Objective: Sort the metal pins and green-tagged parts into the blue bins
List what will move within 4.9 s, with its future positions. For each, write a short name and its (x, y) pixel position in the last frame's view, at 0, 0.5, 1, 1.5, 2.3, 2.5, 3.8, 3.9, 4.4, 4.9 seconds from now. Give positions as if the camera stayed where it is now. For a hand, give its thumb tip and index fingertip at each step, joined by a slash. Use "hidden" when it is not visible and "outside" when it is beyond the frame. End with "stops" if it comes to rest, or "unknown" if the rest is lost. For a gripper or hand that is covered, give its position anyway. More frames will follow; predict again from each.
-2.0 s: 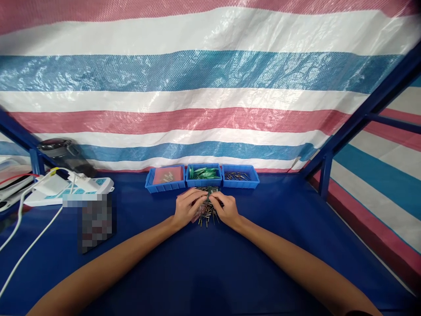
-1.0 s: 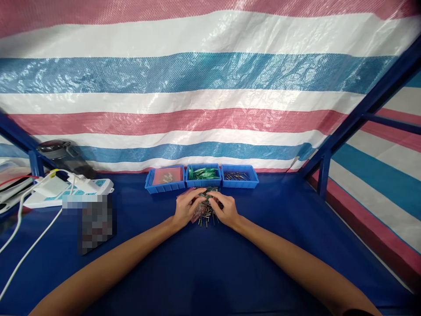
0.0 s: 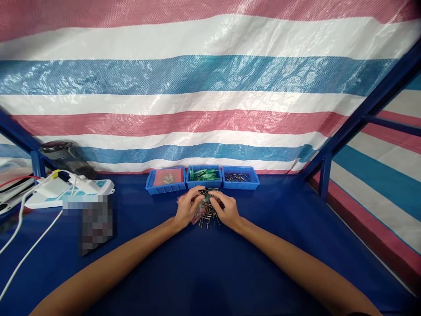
left hand: (202, 196)/(204, 187) (201, 195)/(204, 189) (197, 194)/(202, 189) (199, 193)/(203, 191) (199, 193)/(204, 191) (199, 193)/(204, 191) (206, 196)/(208, 195) (205, 196)/(207, 195) (204, 195)/(208, 192) (206, 196)/(209, 192)
right hand: (212, 200)/(207, 195) (210, 199)/(207, 201) (234, 167)/(227, 170) (213, 205)/(215, 201) (201, 223)/(209, 207) (201, 222)/(209, 208) (216, 190)/(211, 194) (215, 192)/(210, 196) stops

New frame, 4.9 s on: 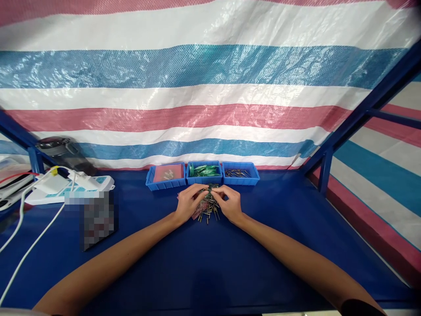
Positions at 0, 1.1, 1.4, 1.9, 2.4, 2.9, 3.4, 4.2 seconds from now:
left hand: (207, 193)/(209, 188) (205, 193)/(206, 190) (203, 193)/(207, 187) (204, 193)/(204, 183) (205, 194)/(209, 190) (200, 190)/(205, 182) (204, 193)/(201, 184) (207, 194)/(209, 191)
right hand: (214, 192)/(212, 194) (215, 191)/(214, 189) (214, 193)/(214, 188) (209, 197)/(207, 199) (211, 194)/(214, 204) (211, 195)/(217, 206) (215, 195)/(213, 180) (214, 193)/(214, 204)

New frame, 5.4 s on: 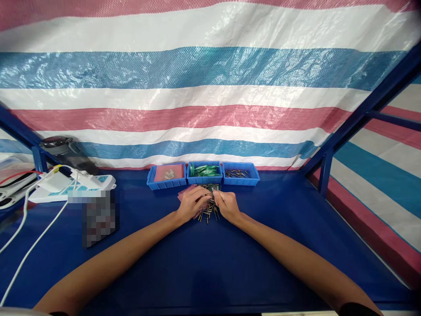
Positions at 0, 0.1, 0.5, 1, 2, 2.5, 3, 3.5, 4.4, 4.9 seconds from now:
left hand: (209, 197)/(211, 197) (209, 196)/(209, 200) (205, 192)/(201, 206) (208, 196)/(211, 194) (208, 195)/(210, 191) (200, 191)/(205, 190) (204, 194)/(207, 189) (206, 195)/(210, 193) (203, 192)/(210, 186) (204, 192)/(207, 187)
right hand: (215, 191)/(218, 206) (215, 191)/(217, 206) (211, 196)/(209, 198) (214, 193)/(217, 207) (215, 190)/(214, 201) (213, 190)/(215, 203) (209, 197)/(207, 202) (213, 192)/(217, 208) (214, 191)/(216, 206) (209, 197)/(206, 197)

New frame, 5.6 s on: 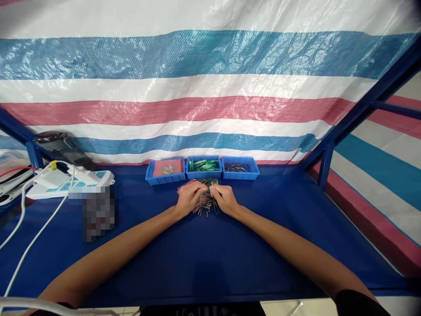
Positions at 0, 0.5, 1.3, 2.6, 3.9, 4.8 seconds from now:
small bunch of metal pins: hidden hidden hidden hidden (208, 197) (209, 185)
left hand: (206, 188)/(208, 190) (205, 188)/(204, 194) (205, 188)/(205, 182) (200, 183)/(203, 182) (200, 184)/(204, 183) (205, 187)/(209, 184)
right hand: (211, 187)/(215, 199) (209, 190)/(207, 195) (209, 192)/(205, 193) (213, 199)/(217, 194) (209, 201)/(211, 203) (212, 184)/(214, 196)

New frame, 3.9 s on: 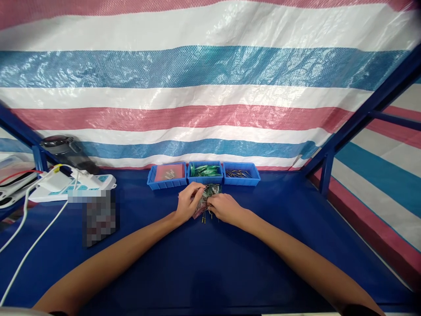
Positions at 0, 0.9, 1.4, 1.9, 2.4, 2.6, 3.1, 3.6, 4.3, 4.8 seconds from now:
small bunch of metal pins: (209, 204) (210, 191) (209, 191) (210, 191) (211, 192) (211, 190) (211, 191) (212, 190) (209, 194) (209, 195)
right hand: (210, 207)/(211, 209) (213, 191)/(215, 203) (212, 194)/(208, 192) (215, 192)/(211, 196) (211, 193)/(214, 204) (214, 193)/(210, 195) (215, 192)/(211, 193) (215, 192)/(215, 200) (211, 196)/(208, 200) (210, 198)/(210, 205)

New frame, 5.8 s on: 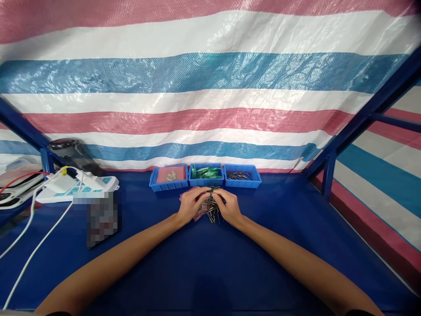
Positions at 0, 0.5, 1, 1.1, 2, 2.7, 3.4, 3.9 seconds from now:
left hand: (208, 194)/(211, 189) (204, 193)/(209, 187) (203, 193)/(207, 195) (203, 193)/(205, 199) (207, 195)/(210, 193) (205, 194)/(208, 188) (206, 194)/(205, 201) (202, 191)/(204, 201)
right hand: (215, 194)/(211, 196) (214, 193)/(214, 202) (215, 194)/(211, 198) (214, 195)/(210, 196) (215, 194)/(211, 196) (212, 198)/(208, 193) (212, 199)/(215, 208) (232, 169)/(229, 176)

